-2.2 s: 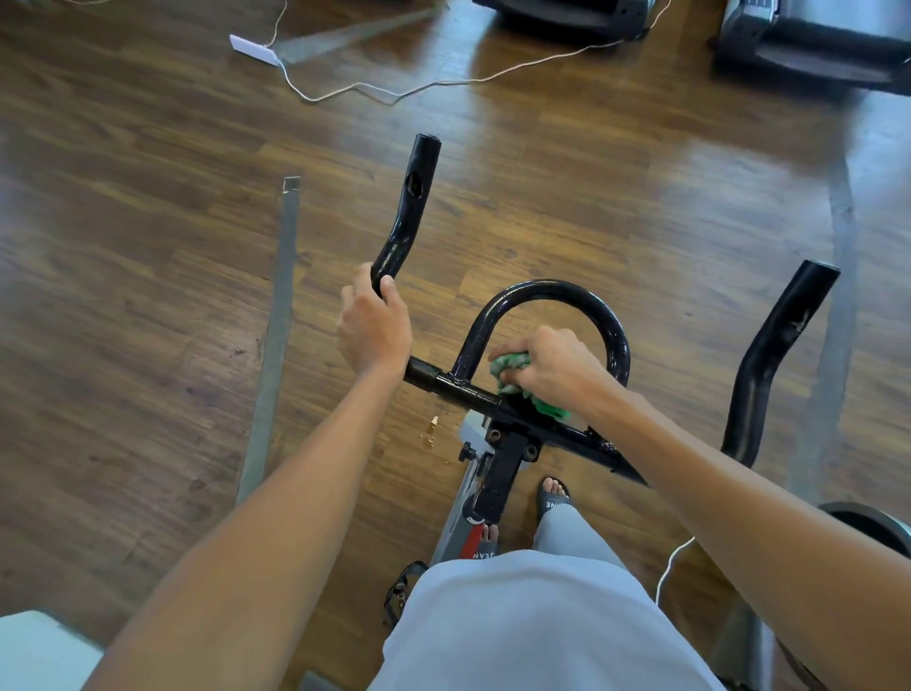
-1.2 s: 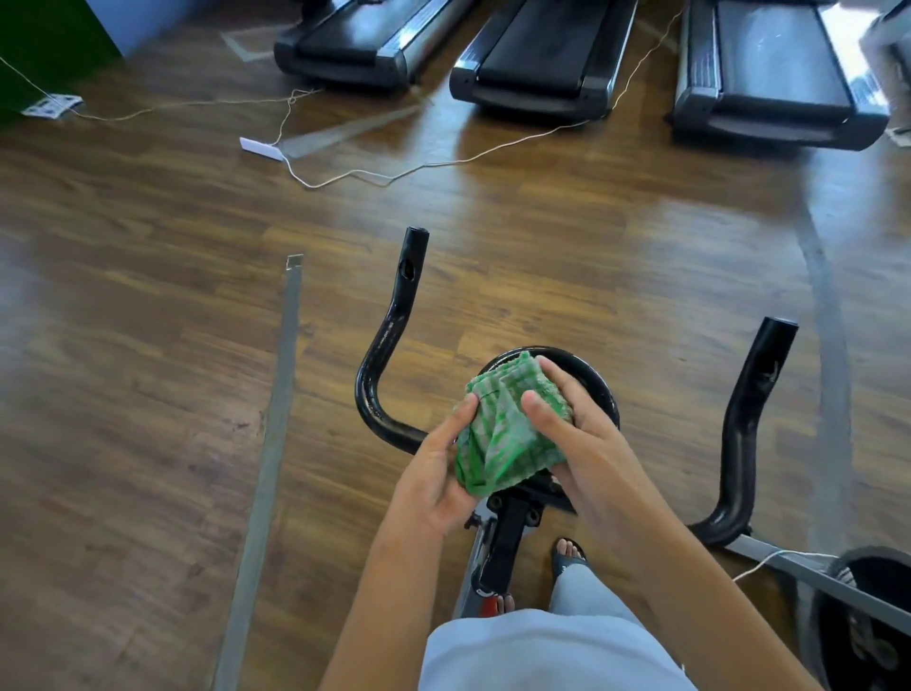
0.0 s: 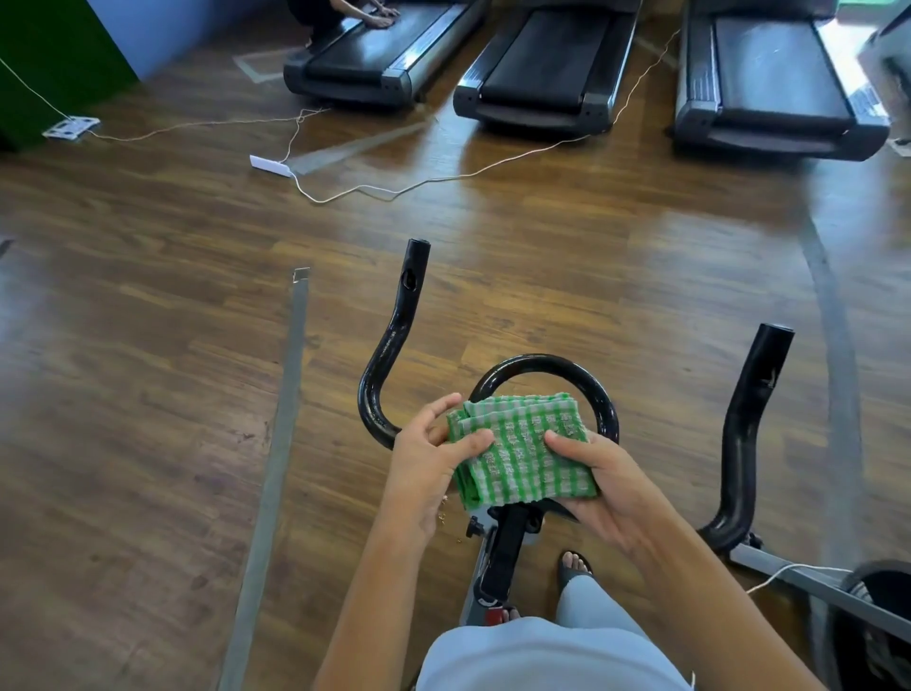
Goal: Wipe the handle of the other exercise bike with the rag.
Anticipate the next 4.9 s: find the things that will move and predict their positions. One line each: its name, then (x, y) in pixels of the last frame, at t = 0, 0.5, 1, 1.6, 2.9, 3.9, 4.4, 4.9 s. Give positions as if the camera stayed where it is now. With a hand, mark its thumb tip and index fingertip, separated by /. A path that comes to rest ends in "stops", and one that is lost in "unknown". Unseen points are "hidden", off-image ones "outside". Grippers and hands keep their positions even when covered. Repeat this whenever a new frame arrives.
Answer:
green checkered rag: (521, 450) (544, 412) (546, 433) (450, 470) (579, 525) (436, 492) (486, 543) (646, 442)
left hand: (494, 438)/(466, 399) (548, 417)/(536, 374) (455, 382)/(456, 364) (376, 352)/(385, 367) (373, 355)/(377, 371) (378, 352)/(384, 371) stops
right hand: (541, 441)/(519, 423) (563, 389)/(506, 397) (539, 395)/(528, 392) (469, 495)/(436, 429) (617, 526)/(584, 489) (436, 487)/(421, 479) (488, 554)/(470, 527) (634, 432)/(635, 421)

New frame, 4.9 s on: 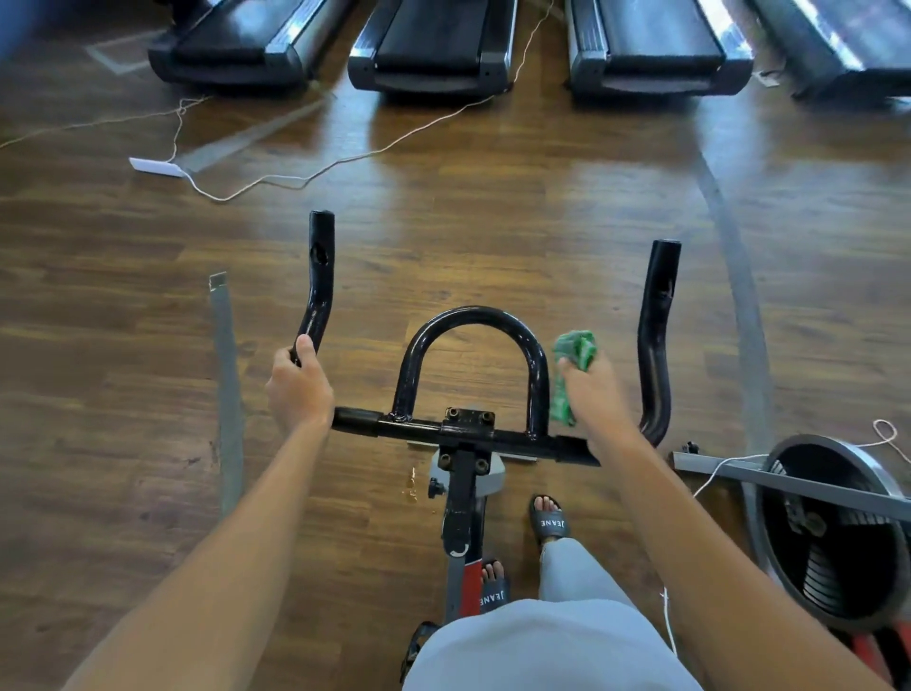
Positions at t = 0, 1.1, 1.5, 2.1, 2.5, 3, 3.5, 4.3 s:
green checkered rag: (571, 368) (389, 402) (396, 359) (535, 357) (536, 371) (546, 396) (506, 336) (434, 352)
left hand: (298, 335)/(311, 358) (297, 324)/(313, 350) (293, 325)/(315, 345) (283, 333)/(310, 348) (285, 336)/(311, 356) (282, 336)/(310, 351) (277, 337)/(305, 351) (276, 340)/(313, 360)
right hand: (558, 361)/(559, 352) (373, 421)/(365, 391) (403, 383)/(388, 365) (531, 360)/(548, 337) (526, 379)/(548, 349) (533, 358)/(532, 374) (468, 303)/(482, 349) (399, 357)/(429, 372)

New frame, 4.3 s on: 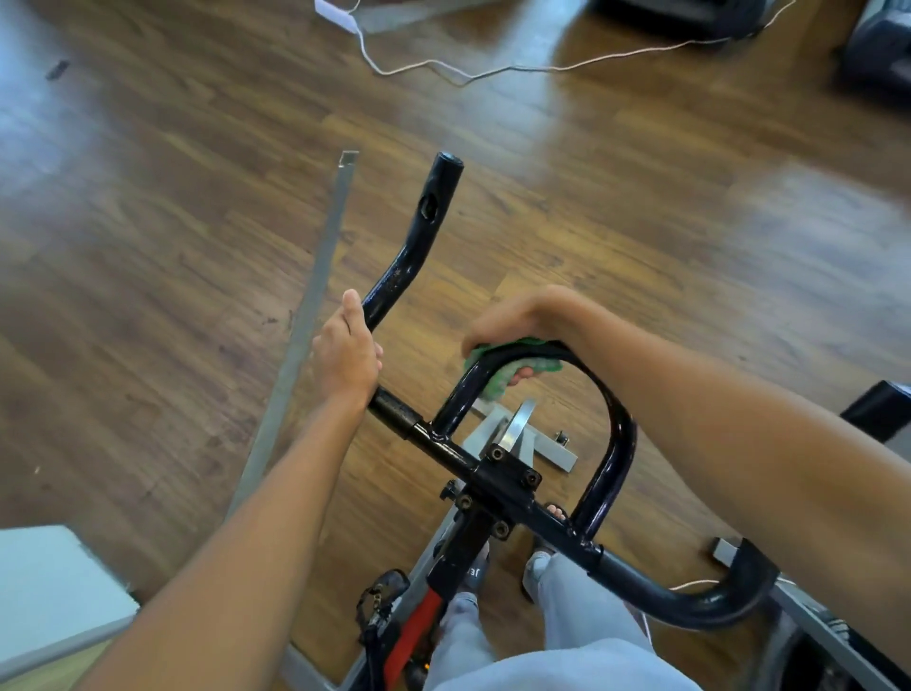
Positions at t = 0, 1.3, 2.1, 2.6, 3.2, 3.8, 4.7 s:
green checkered rag: (507, 369) (617, 429) (435, 381) (531, 296) (354, 456) (365, 364) (438, 155)
left hand: (345, 289)/(378, 318) (344, 296)/(377, 317) (347, 291)/(380, 316) (410, 288)/(399, 288) (320, 420)/(336, 439) (317, 328)/(356, 356) (470, 158)/(423, 128)
right hand: (467, 356)/(491, 389) (584, 441)/(677, 412) (426, 397)/(443, 378) (526, 223)/(511, 273) (481, 310)/(508, 338) (490, 314)/(513, 359) (501, 303)/(514, 344)

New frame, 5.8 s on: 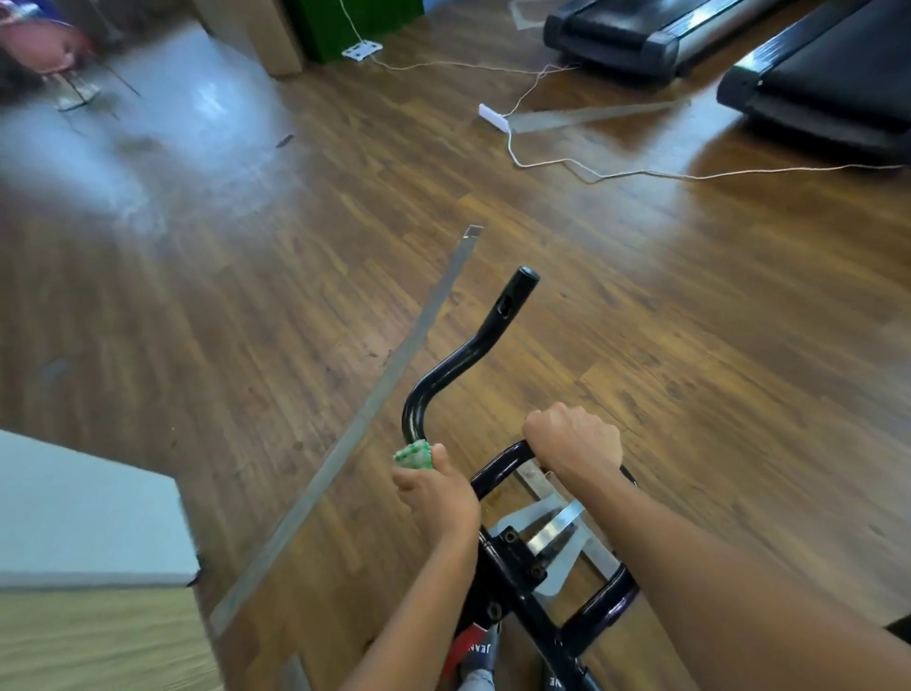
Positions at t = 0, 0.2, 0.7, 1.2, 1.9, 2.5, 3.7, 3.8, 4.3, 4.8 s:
green checkered rag: (414, 456) (397, 410) (435, 372) (520, 270) (522, 346) (522, 295) (427, 433) (440, 463) (525, 302) (453, 379)
left hand: (431, 448)/(397, 467) (410, 407)/(380, 429) (450, 374)/(423, 355) (544, 277)/(518, 248) (535, 333)/(553, 322) (510, 286)/(520, 270) (505, 287)/(513, 272) (504, 287)/(512, 272) (511, 283)/(515, 270) (513, 281)/(517, 268)
right hand: (553, 427)/(544, 452) (548, 424)/(542, 450) (562, 437)/(550, 448) (557, 423)/(548, 444) (553, 302)/(502, 307) (539, 256)/(546, 263) (401, 424)/(438, 423) (418, 421)/(437, 425) (549, 270)/(509, 269) (446, 347)/(430, 351)

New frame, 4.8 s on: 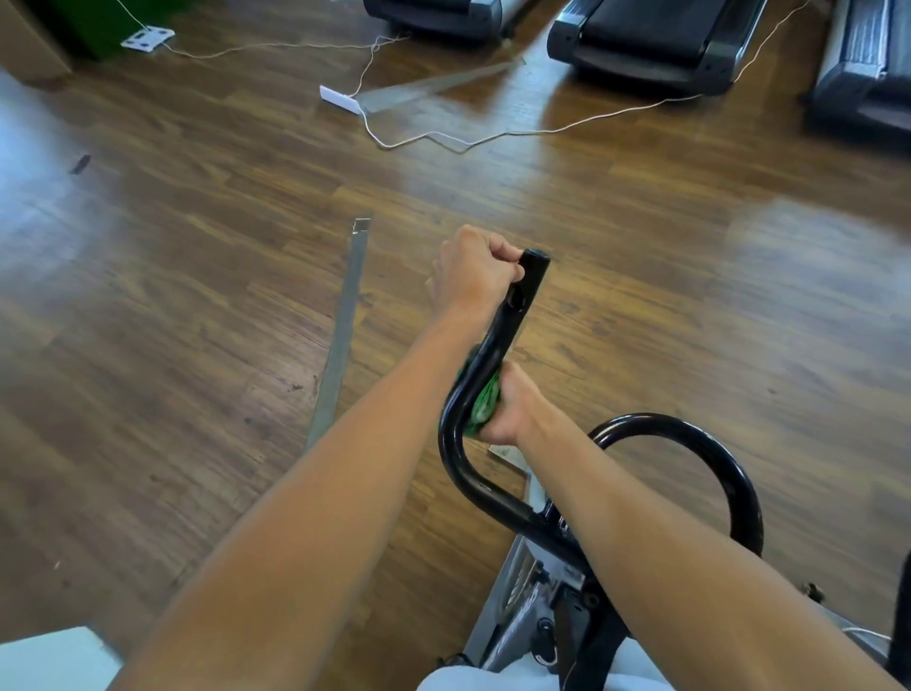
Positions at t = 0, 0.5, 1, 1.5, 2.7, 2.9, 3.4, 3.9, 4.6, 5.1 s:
green checkered rag: (484, 395) (489, 487) (519, 400) (563, 481) (724, 466) (607, 442) (640, 435) (738, 557) outside outside
left hand: (525, 267)/(524, 251) (524, 269)/(525, 257) (496, 299)/(505, 296) (497, 418)/(506, 404) (533, 427)/(535, 435) (501, 431)/(523, 442) (490, 442)/(510, 457) (522, 433)/(540, 439) outside outside
right hand: (461, 361)/(448, 372) (460, 492)/(471, 526) (490, 384)/(522, 414) (539, 517)/(528, 485) (699, 428)/(682, 461) (580, 446)/(595, 470) (598, 422)/(613, 459) (779, 487)/(698, 510) outside outside

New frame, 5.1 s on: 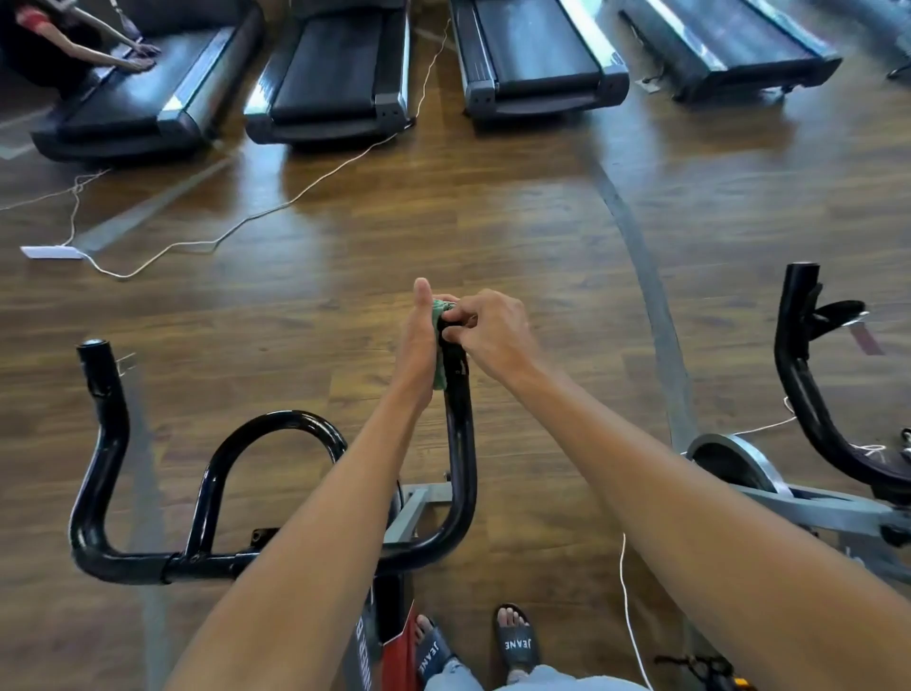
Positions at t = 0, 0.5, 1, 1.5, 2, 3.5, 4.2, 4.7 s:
green checkered rag: (440, 342) (474, 387) (465, 443) (457, 499) (443, 406) (517, 370) (466, 402) (429, 560)
left hand: (423, 279)/(468, 316) (431, 344)/(476, 385) (455, 509)/(433, 519) (446, 427)/(480, 492) (449, 328)/(485, 354) (446, 330)/(457, 317) (433, 331)/(451, 318) (435, 341)/(451, 330)
right hand: (446, 326)/(443, 311) (442, 328)/(439, 317) (444, 326)/(438, 319) (448, 326)/(442, 318) (443, 326)/(435, 321) (518, 323)/(496, 340) (460, 372)/(457, 383) (461, 552)/(464, 542)

